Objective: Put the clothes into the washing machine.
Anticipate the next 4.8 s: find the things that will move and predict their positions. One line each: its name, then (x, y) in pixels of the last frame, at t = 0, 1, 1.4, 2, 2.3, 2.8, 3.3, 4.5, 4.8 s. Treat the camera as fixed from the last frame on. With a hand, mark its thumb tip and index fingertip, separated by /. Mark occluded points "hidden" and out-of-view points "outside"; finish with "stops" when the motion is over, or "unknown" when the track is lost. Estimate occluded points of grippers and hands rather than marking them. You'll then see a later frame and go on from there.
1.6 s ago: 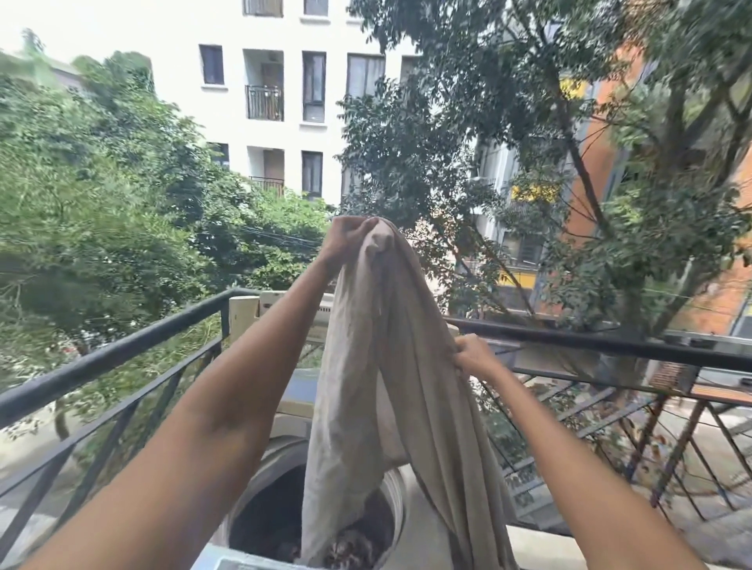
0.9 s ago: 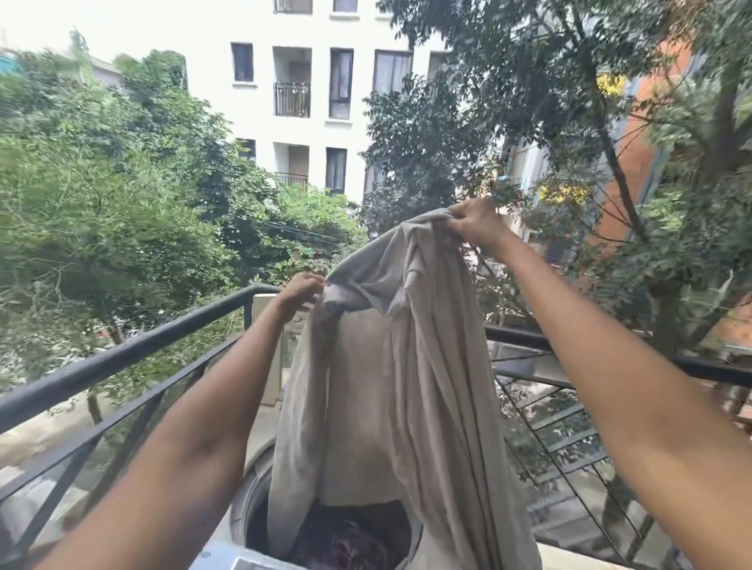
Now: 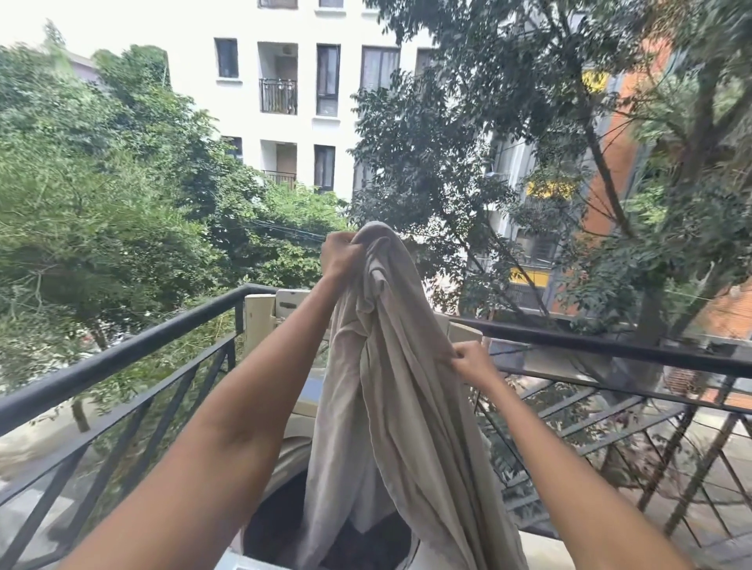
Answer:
large grey sheet: (394, 394) (355, 403) (359, 450) (355, 433) (351, 364) (339, 440) (341, 448) (337, 399) (331, 409)
left hand: (370, 239)/(365, 257) (298, 311)/(308, 299) (358, 294)/(354, 301) (313, 283)/(312, 297) (305, 284)/(299, 296) (335, 263)/(342, 269) (337, 283)/(338, 284) (294, 271)/(302, 264) (347, 251)/(333, 268)
right hand: (424, 350)/(446, 369) (412, 240)/(412, 248) (364, 297)/(364, 292) (422, 321)/(409, 324) (383, 160)/(377, 166) (360, 273)/(354, 283) (374, 407)/(383, 363) (390, 186)/(381, 192) (368, 249)/(368, 246)

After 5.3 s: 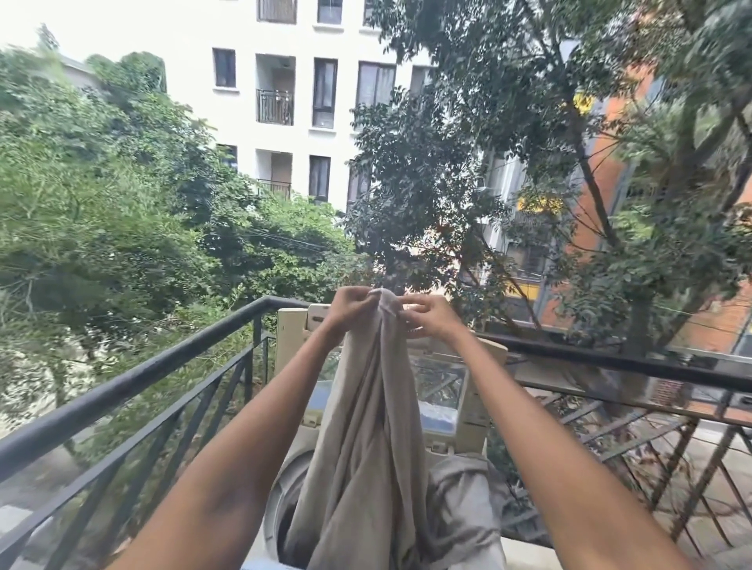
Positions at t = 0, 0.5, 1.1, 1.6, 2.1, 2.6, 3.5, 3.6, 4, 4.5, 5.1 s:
large grey sheet: (376, 447) (368, 457) (305, 430) (311, 399) (382, 466) (370, 501) (340, 543) stops
left hand: (379, 297)/(380, 308) (382, 309)/(380, 310) (316, 248)/(320, 254) (331, 235)/(336, 239) (400, 330)/(396, 339) (349, 414)/(349, 405) (425, 489)/(417, 461) (471, 494)/(465, 471) outside outside outside
right hand: (398, 318)/(392, 305) (378, 305)/(381, 286) (307, 388)/(304, 378) (341, 360)/(331, 349) (419, 361)/(417, 360) (401, 423)/(402, 423) (439, 489)/(443, 475) (485, 502)/(490, 491) outside outside outside

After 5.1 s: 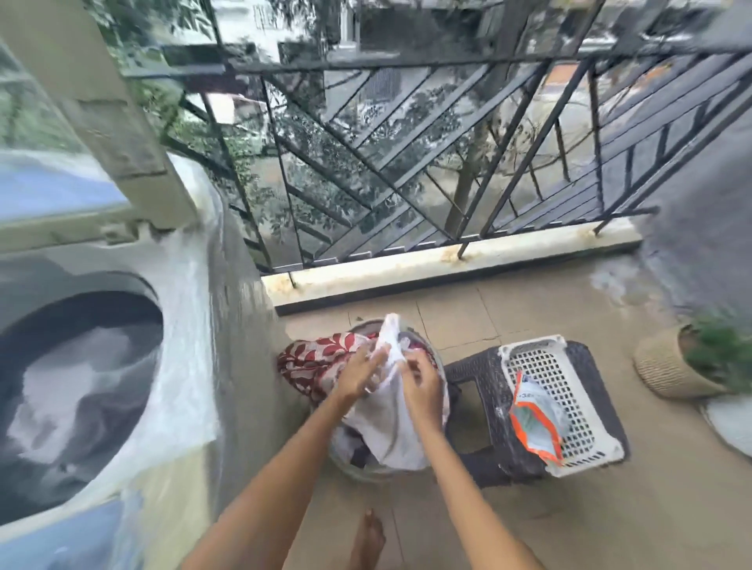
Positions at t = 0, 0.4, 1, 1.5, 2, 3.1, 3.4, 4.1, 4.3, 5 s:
white cloth: (391, 400) (387, 381) (394, 308) (210, 118) hidden outside outside (105, 381) (97, 387) (76, 395)
left hand: (388, 348)/(387, 351) (403, 287)/(398, 293) (433, 185)/(418, 199) unknown
right hand: (403, 363)/(398, 361) (419, 377)/(416, 370) (461, 214)/(451, 219) outside unknown

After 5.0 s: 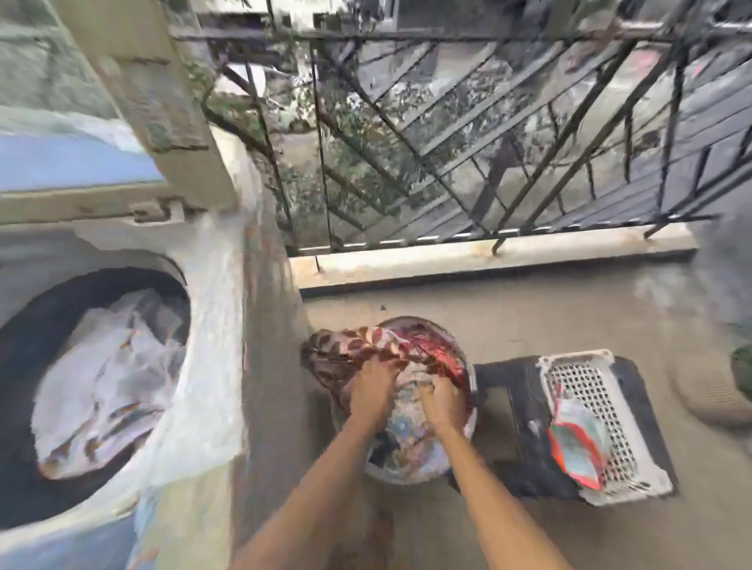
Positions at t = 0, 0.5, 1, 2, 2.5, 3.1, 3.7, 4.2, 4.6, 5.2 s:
red patterned sheet: (382, 350) (389, 354) (439, 352) (415, 209) (26, 120) hidden outside outside outside hidden
left hand: (398, 382)/(395, 368) (405, 367)/(403, 364) (502, 245)/(499, 251) unknown
right hand: (425, 382)/(422, 385) (428, 390)/(439, 371) (457, 317)/(491, 294) unknown

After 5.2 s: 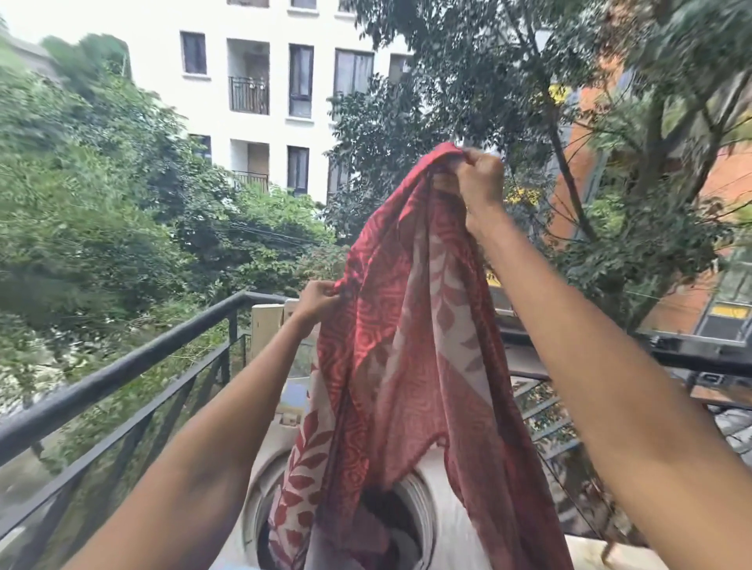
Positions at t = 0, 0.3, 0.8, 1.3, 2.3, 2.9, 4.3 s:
red patterned sheet: (405, 364) (396, 383) (398, 384) (406, 366) (392, 408) (393, 357) (373, 339)
left hand: (351, 292)/(345, 305) (348, 251)/(343, 234) (393, 207)/(394, 207) (348, 225)/(347, 239) (393, 242)/(386, 253) (359, 240)/(353, 237) (329, 219)/(327, 222)
right hand: (444, 162)/(439, 158) (416, 195)/(409, 191) (409, 284)/(414, 260) (444, 195)/(444, 195) (415, 325)/(417, 307) (397, 141)/(397, 156) (366, 117)/(356, 102)

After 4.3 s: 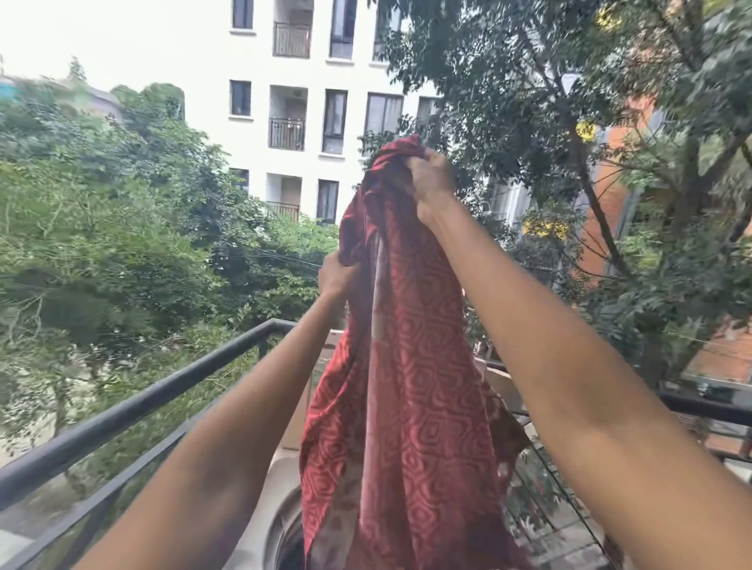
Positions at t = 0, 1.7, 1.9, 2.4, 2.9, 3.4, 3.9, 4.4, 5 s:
red patterned sheet: (405, 376) outside outside outside outside stops
cream floral cloth: hidden hidden hidden hidden outside outside outside (651, 553) (578, 468)
left hand: (365, 256)/(363, 259) (342, 544)/(334, 543) (369, 560)/(365, 524) outside outside outside outside (593, 497)/(586, 508) (541, 357)/(534, 341)
right hand: (406, 166)/(398, 153) outside (376, 556)/(389, 536) outside outside outside outside (711, 540)/(715, 556) (583, 343)/(590, 352)

